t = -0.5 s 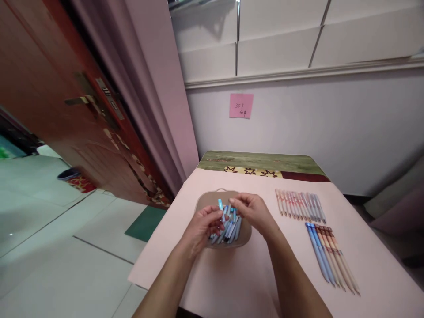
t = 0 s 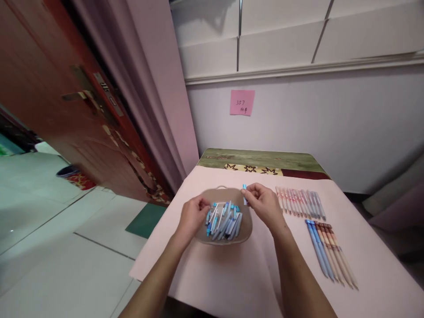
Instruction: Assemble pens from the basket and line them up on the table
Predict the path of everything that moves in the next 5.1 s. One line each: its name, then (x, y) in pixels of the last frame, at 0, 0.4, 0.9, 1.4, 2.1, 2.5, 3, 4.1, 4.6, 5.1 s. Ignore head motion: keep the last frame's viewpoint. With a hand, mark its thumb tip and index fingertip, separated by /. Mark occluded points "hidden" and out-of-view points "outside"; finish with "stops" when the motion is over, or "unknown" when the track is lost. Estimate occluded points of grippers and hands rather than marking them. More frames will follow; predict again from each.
white pen refill: hidden hidden (218, 197) (228, 197) (251, 190) (248, 188) (246, 188) (226, 205) (218, 197) (249, 181)
light blue pen barrel: hidden hidden hidden hidden hidden hidden (229, 211) (227, 212) (222, 202) (250, 188)
left hand: (210, 208)/(211, 208) (218, 216)/(220, 215) (217, 208)/(217, 209) (223, 197)/(224, 204) (223, 227)/(223, 224) (225, 228)/(225, 224) (230, 214)/(229, 215) (233, 215)/(229, 213) (223, 201)/(219, 199) (213, 212)/(216, 212)
right hand: (242, 190)/(246, 196) (238, 200)/(241, 203) (237, 197)/(239, 196) (237, 194)/(231, 192) (253, 182)/(251, 188) (248, 185)/(247, 183) (248, 183)/(245, 187) (235, 196)/(231, 198) (225, 208)/(224, 203) (248, 191)/(249, 188)

